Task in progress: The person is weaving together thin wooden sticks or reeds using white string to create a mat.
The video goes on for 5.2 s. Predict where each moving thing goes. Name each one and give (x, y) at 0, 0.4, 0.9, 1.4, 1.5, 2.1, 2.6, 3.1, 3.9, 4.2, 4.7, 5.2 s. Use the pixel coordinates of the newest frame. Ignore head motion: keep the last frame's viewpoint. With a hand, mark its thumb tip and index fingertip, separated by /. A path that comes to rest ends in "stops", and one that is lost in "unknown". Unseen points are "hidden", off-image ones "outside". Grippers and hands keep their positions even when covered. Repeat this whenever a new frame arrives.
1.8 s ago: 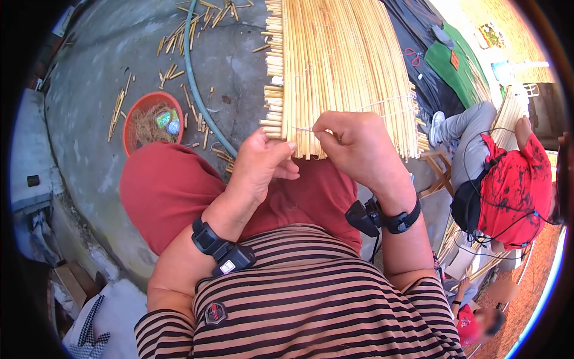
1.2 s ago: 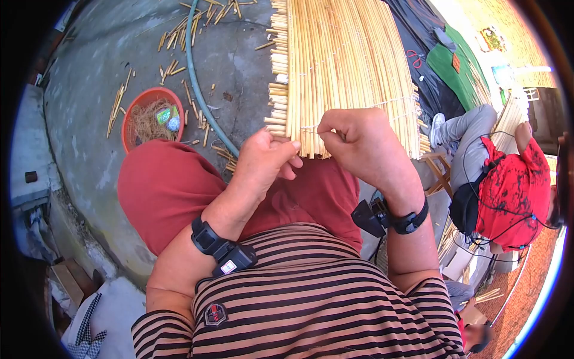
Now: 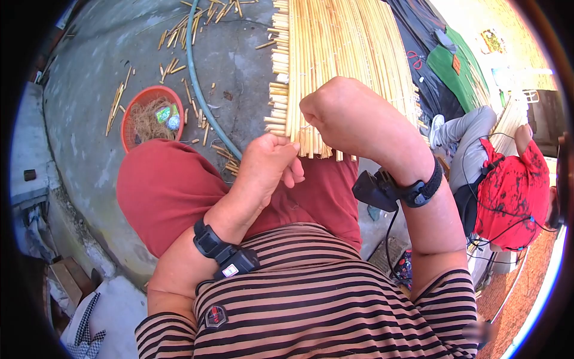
woven reed mat: (343, 67) (341, 67) (339, 73) (337, 72) (338, 72) (344, 71) (350, 66) (360, 84) (369, 88) (363, 96) (357, 93) (352, 91)
white string with needle: (305, 127) hidden hidden hidden hidden hidden (319, 132) (341, 119) (346, 119) (334, 125) (319, 133) (325, 121)
left hand: (297, 142)/(296, 149) (298, 141)/(296, 148) (298, 143)/(295, 149) (297, 143)/(294, 149) (296, 142)/(294, 148) (294, 135)/(293, 144) (296, 137)/(293, 140) (283, 102)/(291, 116) (294, 126)/(293, 128) (293, 141)/(291, 136) (285, 122)/(290, 131) (272, 116)/(284, 136)
right hand: (319, 115)/(327, 119) (325, 123)/(319, 121) (329, 132)/(320, 128) (321, 133)/(317, 129) (323, 132)/(316, 129) (321, 130)/(318, 128) (329, 98)/(322, 92) (358, 111)/(355, 114) (354, 111)/(346, 111) (340, 127)/(331, 119) (326, 136)/(316, 129) (332, 138)/(319, 132)

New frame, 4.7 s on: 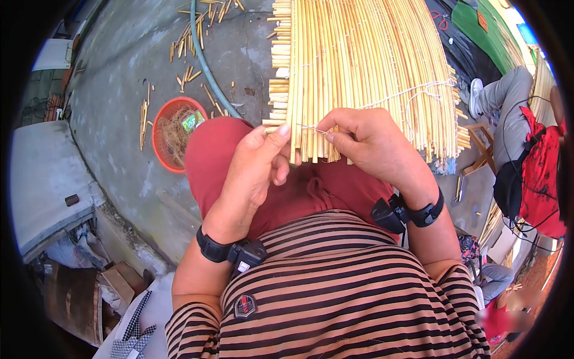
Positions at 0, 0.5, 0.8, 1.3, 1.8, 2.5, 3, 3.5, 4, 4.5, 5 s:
woven reed mat: (363, 76) (356, 75) (348, 71) (344, 71) (346, 71) (338, 62) (330, 59) (320, 60) (321, 57) (311, 67) (307, 66)
white string with needle: (325, 132) (327, 118) (322, 117) (322, 116) (319, 119) hidden hidden hidden hidden hidden hidden
left hand: (285, 127)/(296, 132) (271, 121)/(291, 138) (271, 120)/(289, 140) (271, 120)/(288, 140) (273, 120)/(290, 141) (277, 123)/(291, 141) (278, 124)/(289, 141) (276, 128)/(287, 145) stops
right hand: (333, 134)/(320, 127) (338, 137)/(323, 131) (334, 136)/(320, 130) (334, 136)/(322, 133) (334, 134)/(321, 131) (326, 136)/(319, 134) (323, 136)/(314, 133) (309, 145)/(304, 141) (311, 140)/(307, 136) (314, 140)/(307, 134) (311, 136)/(298, 131)

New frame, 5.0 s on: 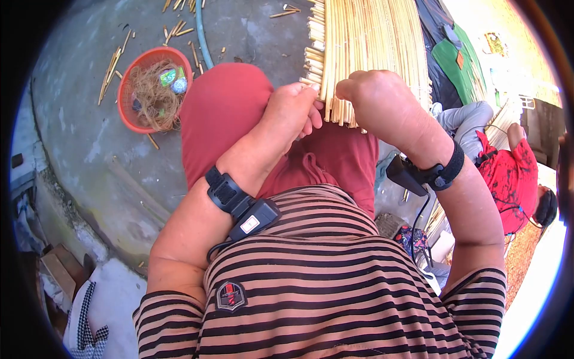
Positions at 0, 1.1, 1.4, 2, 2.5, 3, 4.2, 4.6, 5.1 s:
woven reed mat: (370, 49) (374, 50) (372, 52) (372, 54) (372, 58) (385, 46) (409, 62) (478, 79) hidden
left hand: (315, 86)/(319, 104) (316, 86)/(321, 106) (314, 88)/(321, 107) (314, 90)/(321, 109) (316, 92)/(323, 111) (316, 87)/(324, 107) (339, 67)/(335, 23) (441, 77)/(463, 69) unknown
right hand: (360, 102)/(347, 95) (343, 101)/(340, 96) (338, 104)/(336, 98) (325, 102)/(330, 91) (314, 110)/(324, 93) (333, 97)/(336, 75) (344, 103)/(357, 86) (447, 127)/(441, 95) (361, 148)/(355, 145)

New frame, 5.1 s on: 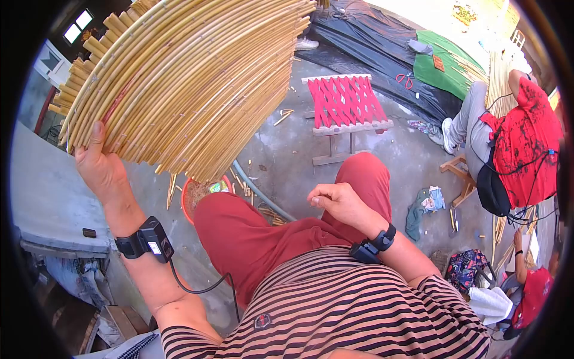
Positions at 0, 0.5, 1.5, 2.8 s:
woven reed mat: (193, 85) (241, 124) (229, 128) (223, 135)
white string with needle: (348, 137) (348, 137) (200, 127) (323, 162)
left hand: (101, 120)/(92, 107) (197, 140)/(193, 130) (178, 133)/(175, 126) (198, 143)/(195, 130)
right hand: (315, 199)/(312, 199) (285, 201)/(283, 197) (169, 143)/(179, 161) (416, 154)/(414, 158)

